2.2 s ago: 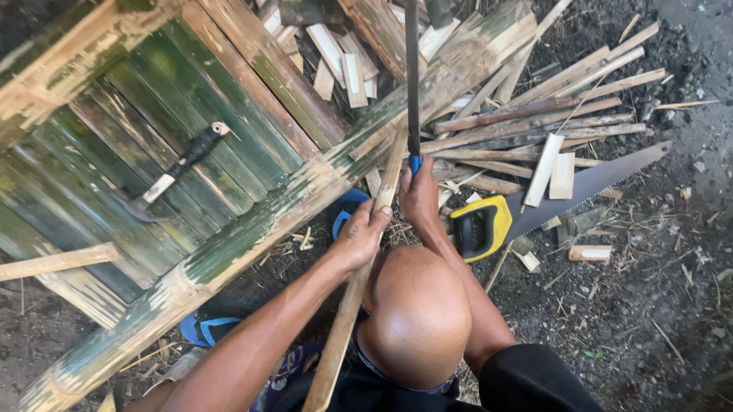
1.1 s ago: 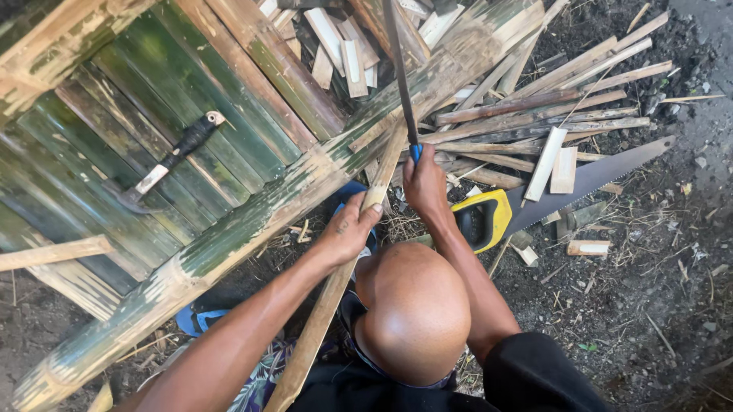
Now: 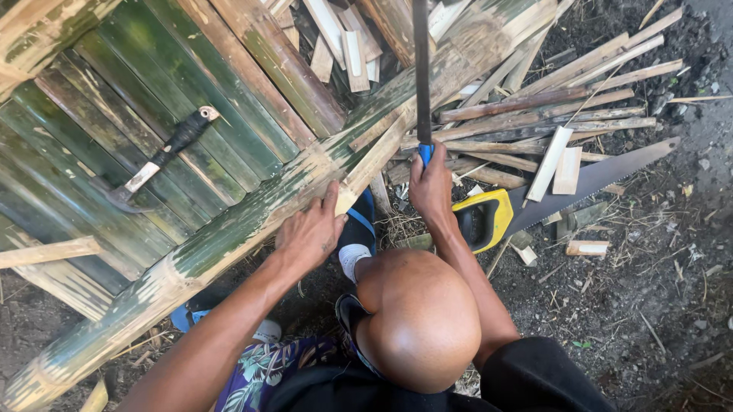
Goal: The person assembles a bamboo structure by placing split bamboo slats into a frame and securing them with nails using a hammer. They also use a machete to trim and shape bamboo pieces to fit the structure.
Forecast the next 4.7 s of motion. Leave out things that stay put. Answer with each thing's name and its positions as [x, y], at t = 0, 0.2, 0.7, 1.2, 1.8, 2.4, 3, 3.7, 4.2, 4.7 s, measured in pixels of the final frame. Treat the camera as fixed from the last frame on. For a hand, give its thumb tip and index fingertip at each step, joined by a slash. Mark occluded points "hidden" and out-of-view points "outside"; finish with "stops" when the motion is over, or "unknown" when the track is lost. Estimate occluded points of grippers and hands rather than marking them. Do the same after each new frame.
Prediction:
machete with blue handle: [423, 78] [423, 87] [412, 105] [398, 99] [459, 125] [461, 131] stops
pale bamboo slat with tapered ends: [292, 246] [277, 230] [255, 205] [221, 178] [74, 101] [97, 68] [97, 80] stops
claw hammer with black grip: [156, 164] [156, 164] [156, 164] [156, 164] [156, 164] [156, 164] [156, 164] [156, 164] [156, 164] [180, 157]
left hand: [343, 217]/[330, 181] [329, 206]/[319, 177] [321, 189]/[309, 155] [289, 170]/[285, 139] [100, 88]/[80, 51] [105, 66]/[67, 31] outside outside outside outside
right hand: [418, 157]/[430, 144] [421, 164]/[432, 146] [417, 164]/[418, 165] [414, 133]/[422, 137] [441, 159]/[439, 168] [441, 156]/[445, 163] [277, 147]/[280, 133] [228, 251]/[225, 232] [214, 255]/[217, 240] [178, 192]/[147, 171]

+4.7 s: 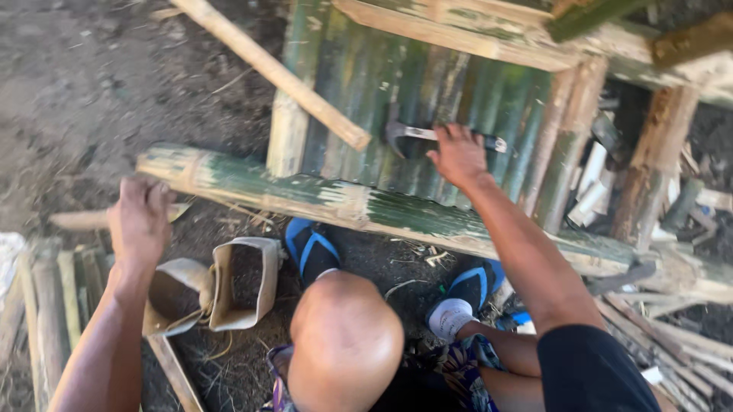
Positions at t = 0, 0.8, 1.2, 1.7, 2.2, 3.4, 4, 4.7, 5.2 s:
claw hammer with black grip: [444, 136] [636, 138] [610, 117] [600, 126] [599, 125] [622, 132] [595, 110] [592, 90] [470, 164]
left hand: [160, 186]/[153, 189] [579, 26]/[588, 18] [561, 49]/[569, 42] [560, 47]/[568, 42] [554, 49]/[563, 44] [539, 43]/[547, 37] [535, 44]/[542, 38] [532, 31]/[538, 27] [249, 149]/[248, 145]
right hand: [432, 154]/[437, 127] [641, 143]/[652, 131] [626, 114]/[631, 106] [615, 106]/[616, 103] [612, 102]/[618, 101] [620, 105]/[614, 100] [605, 98]/[612, 99] [612, 86]/[614, 90] [469, 173]/[476, 175]

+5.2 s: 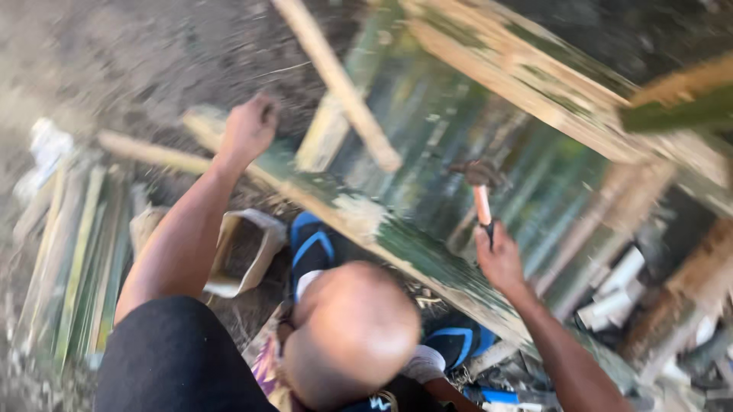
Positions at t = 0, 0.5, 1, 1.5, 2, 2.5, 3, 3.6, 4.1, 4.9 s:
claw hammer with black grip: [484, 215] [382, 230] [394, 209] [446, 170] [474, 131] [456, 53] [460, 52] [468, 58] [451, 47] [455, 68]
left hand: [272, 111]/[273, 106] [196, 243]/[188, 238] [177, 239]/[174, 236] [338, 79]/[333, 65] [416, 15]/[420, 5] [410, 13]/outside [410, 16]/[417, 3] [408, 32]/outside [406, 24]/outside [411, 24]/outside
right hand: [476, 228]/[483, 231] [378, 247]/[387, 253] [385, 220]/[389, 226] [436, 179]/[435, 185] [467, 141]/[468, 147] [458, 62]/[468, 56] [457, 63]/[465, 52] [468, 69]/[478, 69] [455, 61]/[464, 53] [452, 62]/[462, 53]

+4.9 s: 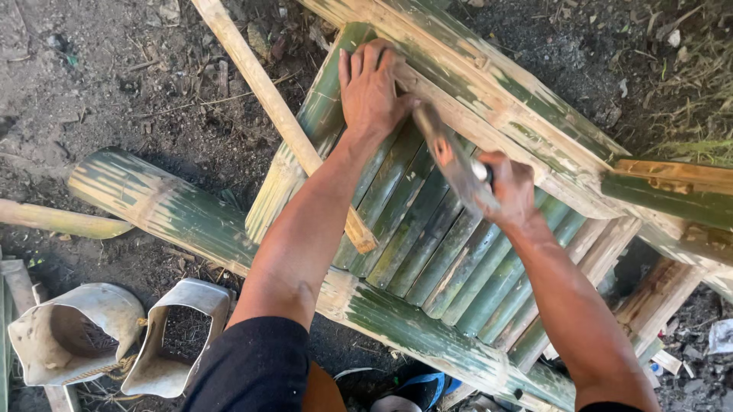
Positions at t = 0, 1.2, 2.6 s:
claw hammer with black grip: [475, 172] [481, 104] [480, 239]
left hand: [419, 94]/[400, 54] [406, 108]/[397, 49] [153, 305]/[133, 298]
right hand: [473, 166]/[483, 156] [485, 132]/[492, 128] [477, 245]/[466, 253]

